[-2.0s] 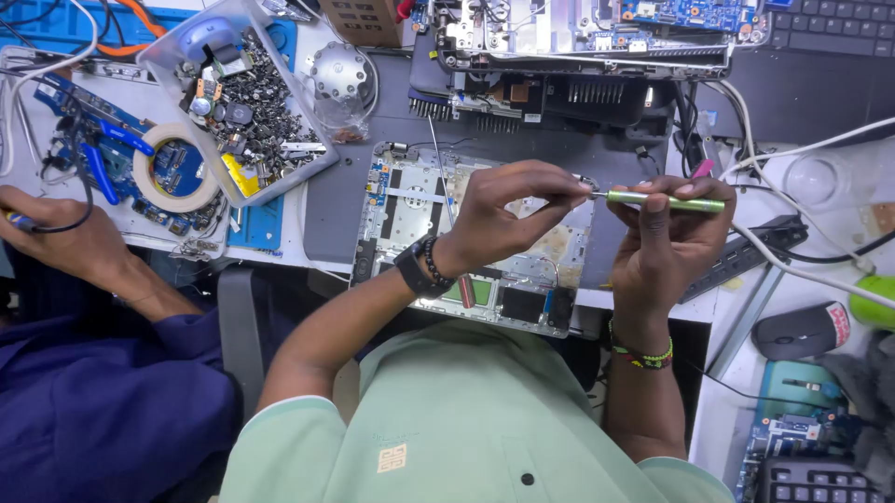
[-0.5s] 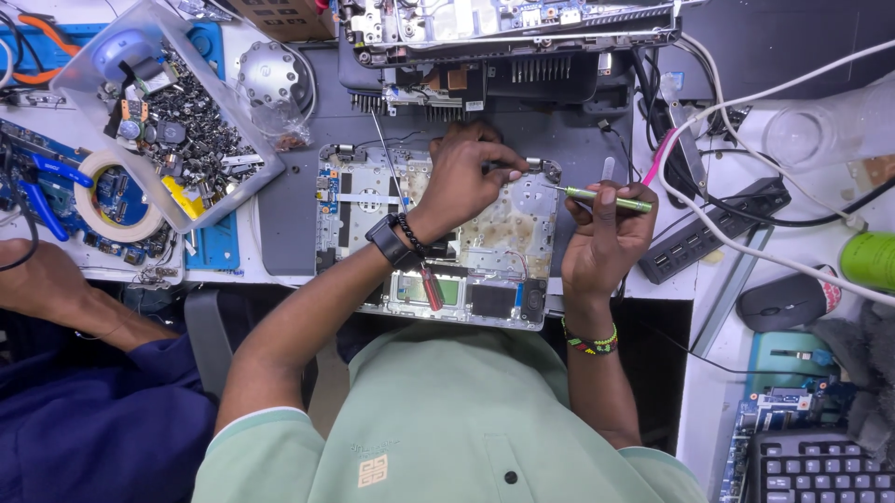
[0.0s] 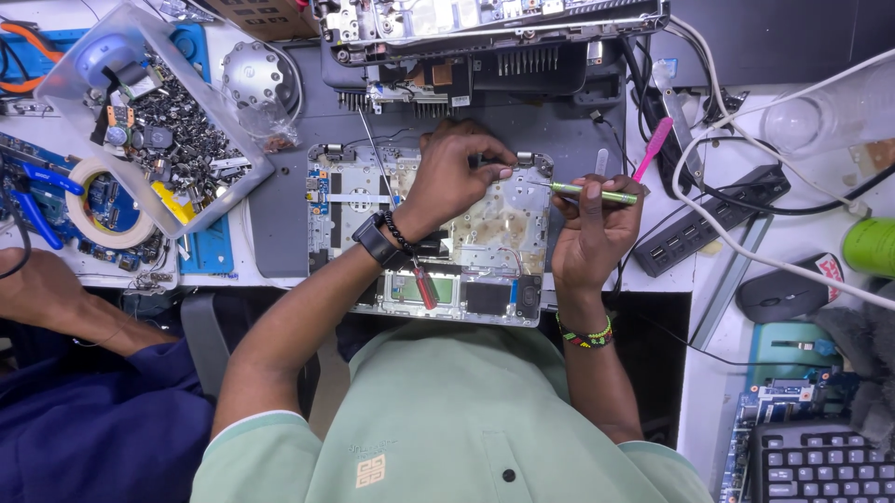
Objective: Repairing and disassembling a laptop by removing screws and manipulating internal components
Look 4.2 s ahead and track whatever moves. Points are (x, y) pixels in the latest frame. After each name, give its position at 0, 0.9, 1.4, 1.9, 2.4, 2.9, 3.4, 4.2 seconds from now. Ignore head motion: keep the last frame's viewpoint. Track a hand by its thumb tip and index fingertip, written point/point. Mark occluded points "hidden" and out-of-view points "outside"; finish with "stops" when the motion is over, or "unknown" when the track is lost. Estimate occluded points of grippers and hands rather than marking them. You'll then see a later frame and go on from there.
left hand: (515, 172)/(514, 162) (504, 149)/(503, 137) (506, 139)/(501, 126) (504, 138)/(507, 137) (500, 154)/(521, 146) (501, 158)/(516, 159) (509, 155)/(511, 161) (507, 155)/(521, 135)

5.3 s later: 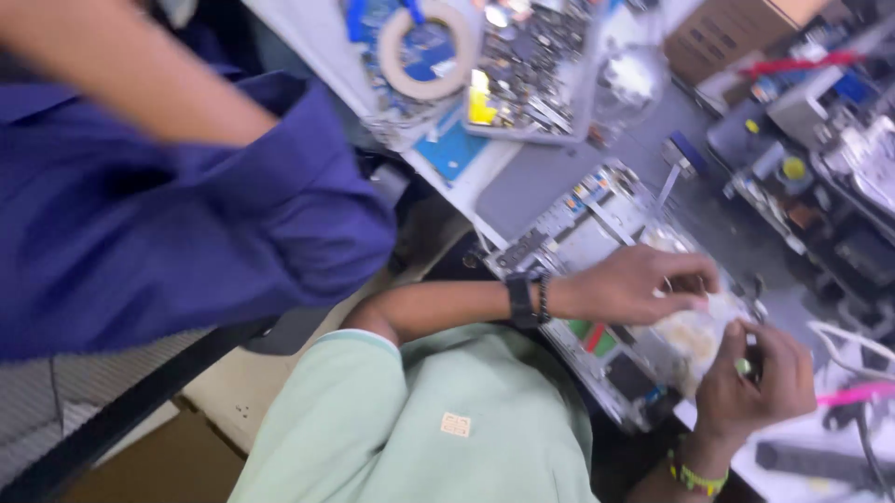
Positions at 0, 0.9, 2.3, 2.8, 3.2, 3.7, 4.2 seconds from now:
small green precision screwdriver: (744, 367) (733, 330) (746, 362) (807, 351) (809, 334) (800, 332) (797, 331)
left hand: (705, 302)/(713, 291) (621, 273)/(628, 262) (623, 273)/(629, 266) (626, 279)/(633, 269) stops
right hand: (741, 319)/(747, 328) (741, 304)/(738, 307) (789, 365)/(794, 350) (784, 329)/(798, 342) (791, 318)/(794, 322) (785, 319)/(786, 321) (785, 317)/(784, 320)

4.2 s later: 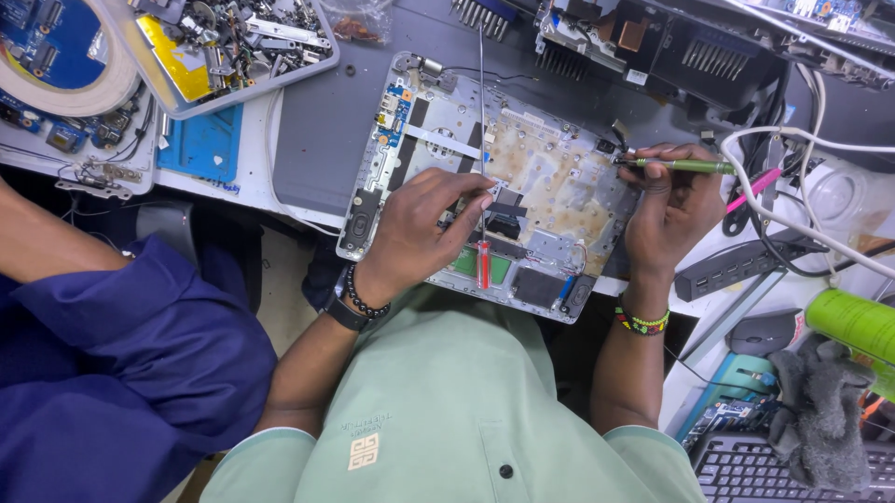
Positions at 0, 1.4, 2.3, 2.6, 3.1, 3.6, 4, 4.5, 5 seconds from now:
small green precision screwdriver: (678, 165) (689, 163) (682, 157) (679, 154) (687, 156) (690, 137) (708, 151) (758, 182) (612, 154)
left hand: (485, 199)/(491, 184) (666, 160)/(715, 167) (694, 168)/(740, 149) (653, 148)/(717, 154) (697, 163)/(760, 151) (669, 142)/(698, 142) (692, 149)/(695, 159) (665, 147)/(701, 75) (609, 171)/(621, 148)
right hand: (662, 157)/(664, 156) (659, 169)/(668, 146) (682, 150)/(713, 112) (657, 159)/(673, 143) (656, 154)/(652, 171) (668, 148)/(662, 153) (684, 165)/(669, 178) (735, 181)/(819, 163) (615, 184)/(619, 141)

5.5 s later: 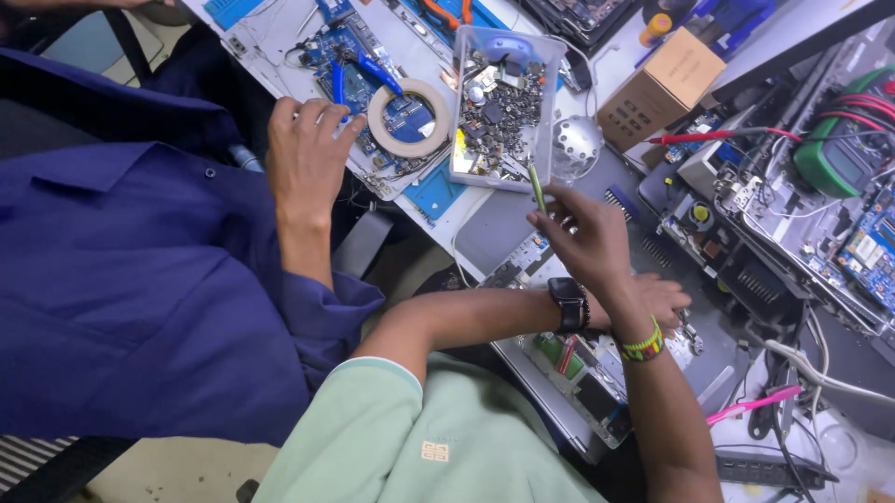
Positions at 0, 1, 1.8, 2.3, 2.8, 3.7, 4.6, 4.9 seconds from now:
small green precision screwdriver: (537, 189) (475, 155) (475, 155) hidden hidden hidden hidden hidden
long red-handled screwdriver: (583, 310) (583, 310) (583, 310) (583, 311) (598, 320) (710, 413) (796, 447) (791, 495)
left hand: (357, 195)/(359, 194) (303, 124)/(313, 125) (643, 283)/(664, 275) (564, 281)/(572, 272) (592, 295)/(604, 289) (723, 362)/(736, 350) (708, 342)/(742, 335) (705, 338)/(737, 331)
right hand: (531, 217)/(541, 190) (581, 238)/(588, 212) (613, 355)/(641, 339) (576, 343)/(590, 321) (608, 364)/(610, 329) (718, 443)/(707, 420) (769, 474)/(781, 471) outside

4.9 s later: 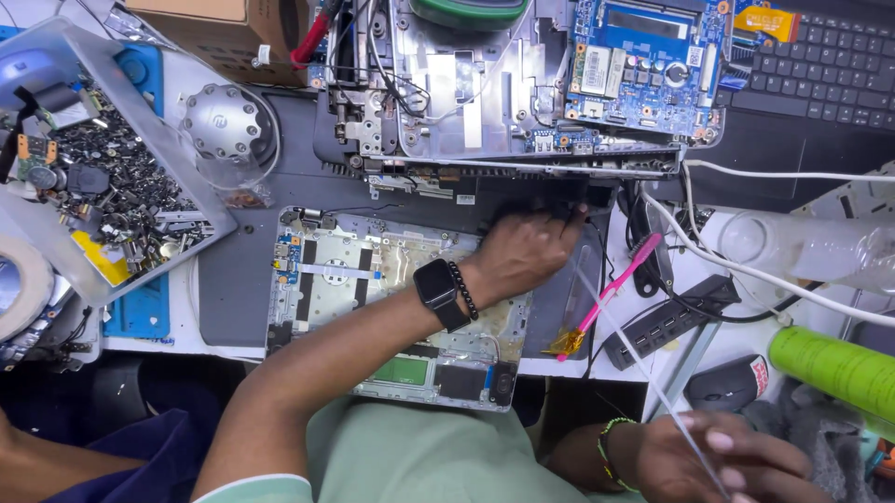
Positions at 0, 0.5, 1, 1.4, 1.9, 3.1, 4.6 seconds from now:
long red-handled screwdriver: (678, 419) (712, 341) (690, 285) (698, 277) (685, 268) (720, 305) (677, 466)
left hand: (559, 235)/(586, 207) (568, 239)/(589, 211) (575, 237)/(591, 212) (575, 241)/(589, 215) (569, 239)/(588, 214) (567, 238)/(591, 205) (463, 330)/(465, 311)
right hand: (747, 491)/(735, 476) (763, 410)/(750, 374) (742, 334)/(742, 327) (738, 306)/(745, 295) (714, 282)/(723, 276) (784, 354)/(791, 334) outside/(738, 485)

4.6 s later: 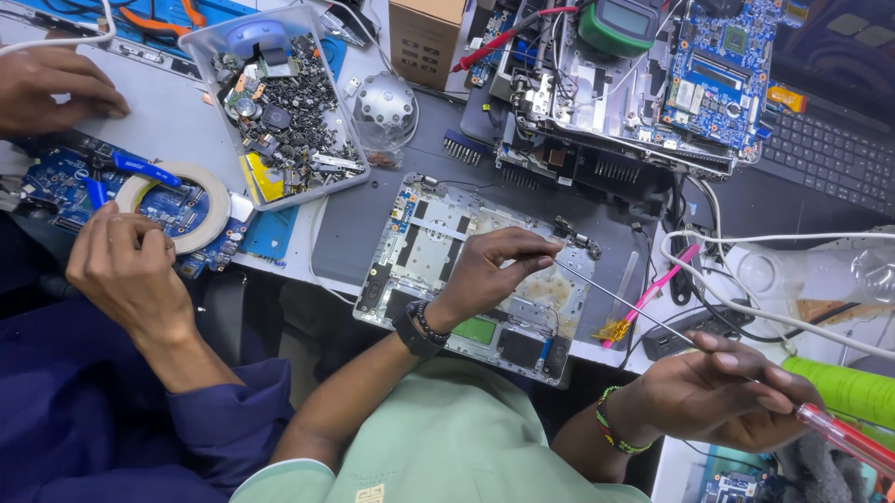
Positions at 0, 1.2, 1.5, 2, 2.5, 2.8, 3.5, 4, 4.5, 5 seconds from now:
long red-handled screwdriver: (727, 361) (726, 372) (722, 367) (680, 330) (567, 302) (518, 242) (579, 205) (588, 192) (617, 214) (532, 175)
left hand: (552, 264)/(558, 246) (553, 276)/(556, 262) (547, 273)/(553, 262) (524, 276)/(526, 262) (410, 219)/(402, 198) (431, 192)/(420, 163) (427, 166)/(439, 159) (433, 167)/(442, 170) (382, 191)/(416, 177) (423, 224)/(412, 197)
right hand: (783, 402)/(774, 376) (774, 406)/(762, 381) (765, 391)/(753, 370) (740, 352)/(720, 345) (559, 303)/(566, 283) (503, 241)/(514, 226) (561, 201)/(565, 191) (568, 187)/(570, 173) (629, 211)/(626, 191) (529, 169)/(544, 157)

